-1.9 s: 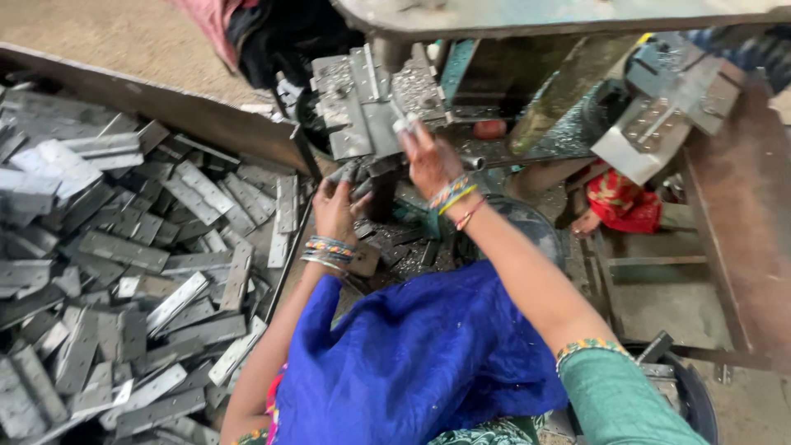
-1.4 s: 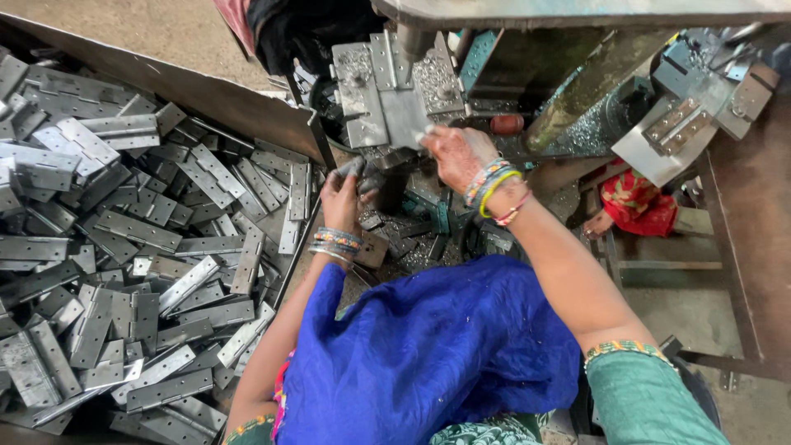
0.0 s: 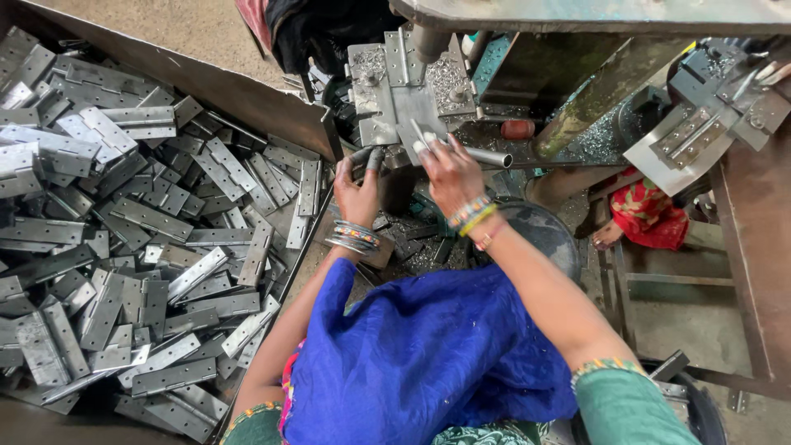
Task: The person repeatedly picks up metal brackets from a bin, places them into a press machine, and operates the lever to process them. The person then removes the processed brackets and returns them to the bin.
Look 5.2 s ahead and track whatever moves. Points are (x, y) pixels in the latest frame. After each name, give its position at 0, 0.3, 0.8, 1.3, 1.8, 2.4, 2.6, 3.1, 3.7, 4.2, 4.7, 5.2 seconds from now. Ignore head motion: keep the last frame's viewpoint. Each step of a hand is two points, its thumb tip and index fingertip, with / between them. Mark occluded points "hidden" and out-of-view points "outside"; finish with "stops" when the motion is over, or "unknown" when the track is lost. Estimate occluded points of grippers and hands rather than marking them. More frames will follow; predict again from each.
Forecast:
steel hinge with holes: (403, 58) (403, 58) (403, 58) (402, 49) (400, 41) hidden hidden hidden hidden hidden hidden hidden
steel hinge with holes: (420, 136) (418, 121) (416, 109) (415, 103) (416, 92) (416, 91) (415, 88) (414, 88) (415, 72) (414, 71) (413, 66) (412, 55)
metal press lever handle: (484, 156) (481, 175) (476, 196) (459, 215) (476, 196) (472, 206) (469, 206) (462, 211) (465, 209) (459, 212) (470, 206) (463, 214)
left hand: (374, 159)/(368, 153) (421, 159)/(400, 141) (428, 139)/(409, 119) (423, 147)/(408, 118) (423, 129)/(409, 112) (422, 123)/(415, 112) (424, 119)/(416, 110) (423, 145)/(413, 119) (438, 135)/(413, 105) (432, 134)/(411, 103) (440, 134)/(410, 99) (431, 117)/(407, 85)
right hand: (434, 166)/(421, 148) (452, 169)/(453, 139) (503, 216)/(511, 203) (469, 233)/(484, 216) (503, 219)/(509, 209) (494, 232)/(503, 214) (492, 233)/(501, 218) (472, 239)/(479, 228) (477, 234)/(490, 217) (459, 238)/(477, 237) (487, 232)/(494, 218) (478, 240)/(489, 219)

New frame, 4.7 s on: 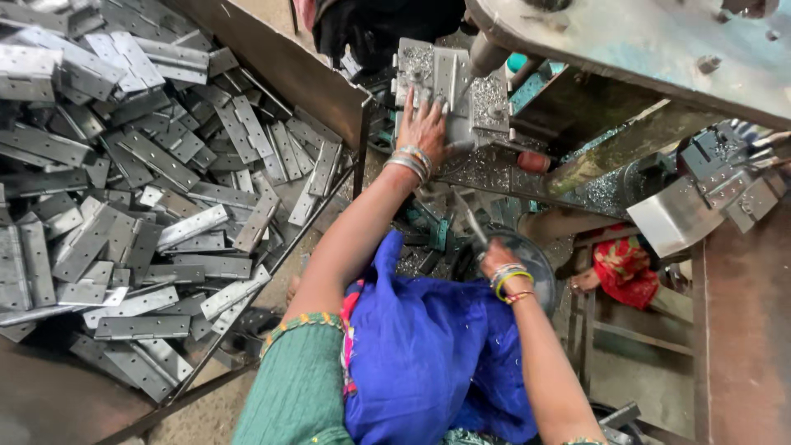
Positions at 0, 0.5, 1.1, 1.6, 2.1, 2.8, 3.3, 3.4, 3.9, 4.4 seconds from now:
steel hinge with holes: (451, 78) (452, 67) (446, 107) (472, 151) (501, 132) (458, 142) (448, 136) (449, 128) (446, 116) (445, 107)
metal press lever handle: (473, 224) (464, 231) (484, 216) (487, 210) (497, 197) (490, 194) (487, 193) (485, 199) (461, 229) (478, 222)
left hand: (460, 149)/(440, 108) (456, 130)/(440, 94) (453, 177)/(446, 135) (457, 170)/(473, 162) (456, 126)/(461, 120) (395, 126)/(391, 123) (456, 171)/(437, 137) (459, 160)/(441, 131) (448, 150)/(437, 119) (442, 144)/(434, 122)
right hand: (482, 253)/(491, 241) (471, 259)/(486, 242) (499, 245)/(508, 236) (489, 243)/(513, 221) (511, 154)/(527, 138) (471, 156)/(468, 149) (494, 208)/(506, 194) (495, 218)/(510, 212) (467, 254)/(477, 245) (488, 251)/(496, 241)

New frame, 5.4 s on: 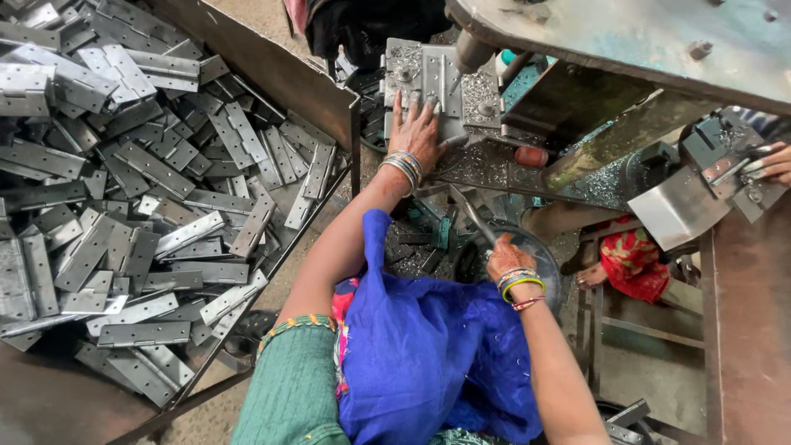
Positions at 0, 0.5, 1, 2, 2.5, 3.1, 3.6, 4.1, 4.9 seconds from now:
steel hinge with holes: (442, 84) (443, 80) (442, 63) stops
steel hinge with holes: hidden hidden hidden hidden (274, 190) (420, 195) (427, 207) (447, 125) (441, 124)
metal press lever handle: (477, 219) (467, 224) (463, 230) (489, 207) (484, 209) (486, 223) (486, 223) hidden hidden
left hand: (451, 143)/(435, 104) (449, 151)/(431, 116) (456, 126)/(431, 87) (264, 207)/(261, 198) (293, 196)/(275, 196) (419, 196)/(413, 182) (398, 190)/(400, 209) (395, 175)/(404, 182) (427, 170)/(424, 146)
right hand: (495, 249)/(505, 239) (479, 255)/(486, 253) (471, 260)/(485, 247) (497, 244)/(514, 224) (488, 241)/(509, 215) (420, 237)/(425, 218) (434, 239)/(448, 206) (464, 150)/(450, 130) (458, 175)/(445, 148)

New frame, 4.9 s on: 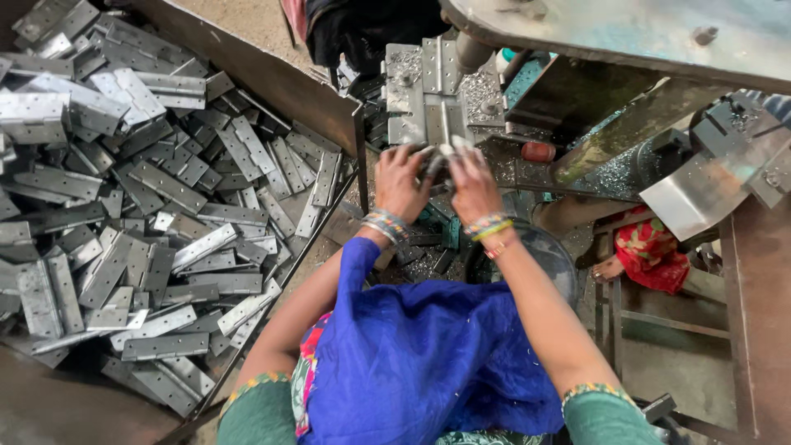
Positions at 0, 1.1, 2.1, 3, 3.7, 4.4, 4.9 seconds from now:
steel hinge with holes: (439, 66) (439, 58) (439, 49) hidden hidden hidden hidden
steel hinge with holes: (445, 125) (444, 116) (443, 100) (445, 84) (444, 72) (448, 65) (450, 132)
metal press lever handle: hidden (483, 218) (486, 218) (484, 220) (497, 212) (475, 228) (496, 211)
left hand: (433, 172)/(429, 148) (437, 156)/(434, 124) (439, 134)/(433, 121) (453, 142)/(436, 112) (454, 124)/(432, 101) (460, 119)/(437, 91) (448, 169)/(453, 153)
right hand: (464, 175)/(450, 148) (498, 250)/(508, 237) (502, 246)/(512, 234) (499, 254)/(512, 237) (519, 238)/(522, 238) (484, 255)/(495, 244) (508, 238)/(519, 221)

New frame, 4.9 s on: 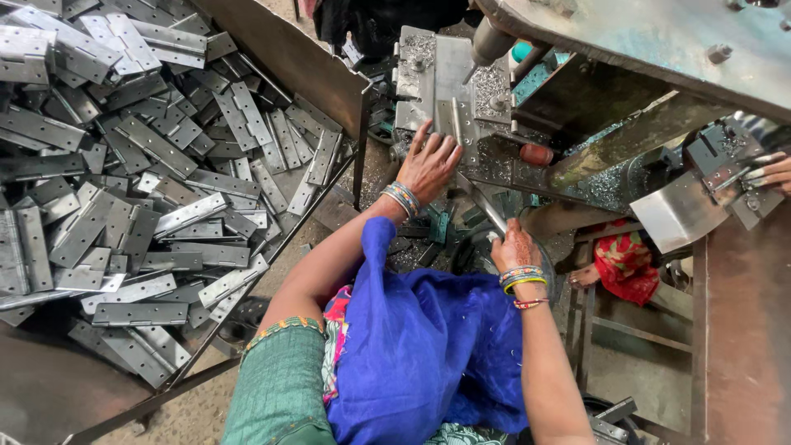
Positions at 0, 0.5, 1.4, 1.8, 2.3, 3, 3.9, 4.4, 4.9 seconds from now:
steel hinge with holes: (454, 125) (506, 139) (455, 118) (452, 106) (453, 104) (452, 89) (456, 71) (455, 58) (455, 57)
metal press lever handle: (488, 209) (494, 205) (477, 211) (472, 213) (458, 225) (460, 224) (460, 224) (481, 213) (470, 225)
left hand: (447, 162)/(455, 146) (490, 133)/(491, 128) (462, 157)/(440, 127) (448, 148)/(438, 117) (451, 141)/(439, 115) (448, 140)/(439, 117) (457, 142)/(444, 106) (462, 122)/(440, 95) (435, 145)/(429, 116)
right hand: (497, 237)/(510, 221) (507, 187)/(555, 145) (473, 193)/(490, 155) (481, 236)/(490, 230) (460, 244)/(472, 230) (457, 249)/(480, 232) (465, 247)/(472, 244) (495, 245)/(503, 237) (465, 253)/(475, 242)

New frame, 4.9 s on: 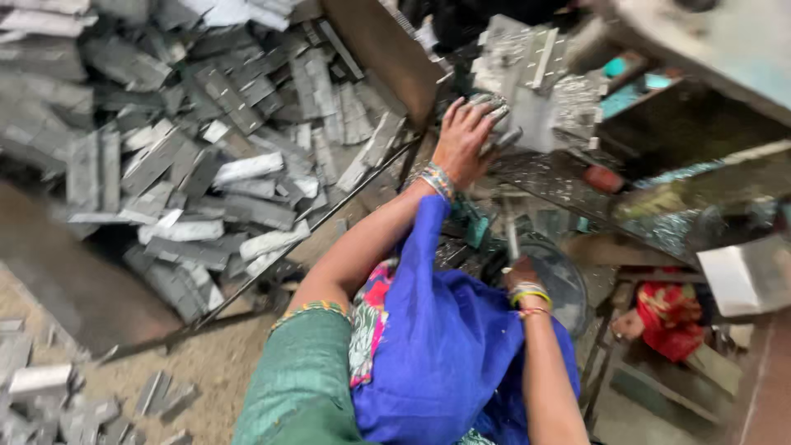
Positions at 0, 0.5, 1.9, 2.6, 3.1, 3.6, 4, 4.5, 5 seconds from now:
steel hinge with holes: hidden hidden (215, 97) (466, 147) (480, 212) (487, 215) (504, 184) (514, 133) (505, 128)
metal press lever handle: (512, 237) (542, 225) (541, 226) (550, 224) stops
left hand: (496, 149)/(498, 117) (286, 126)/(241, 118) (232, 111)/(197, 105) (461, 180)/(457, 162) (474, 205)/(477, 203) (469, 208)/(480, 204) (470, 180)/(471, 166) (498, 175)/(506, 134) (480, 173)/(492, 132)
right hand: (499, 264)/(512, 256) (545, 254)/(566, 245) (545, 259)/(564, 252) (463, 221)/(489, 190) (484, 247)/(480, 223) (497, 251)/(490, 230) (517, 212)/(511, 201) (524, 210)/(543, 194) outside

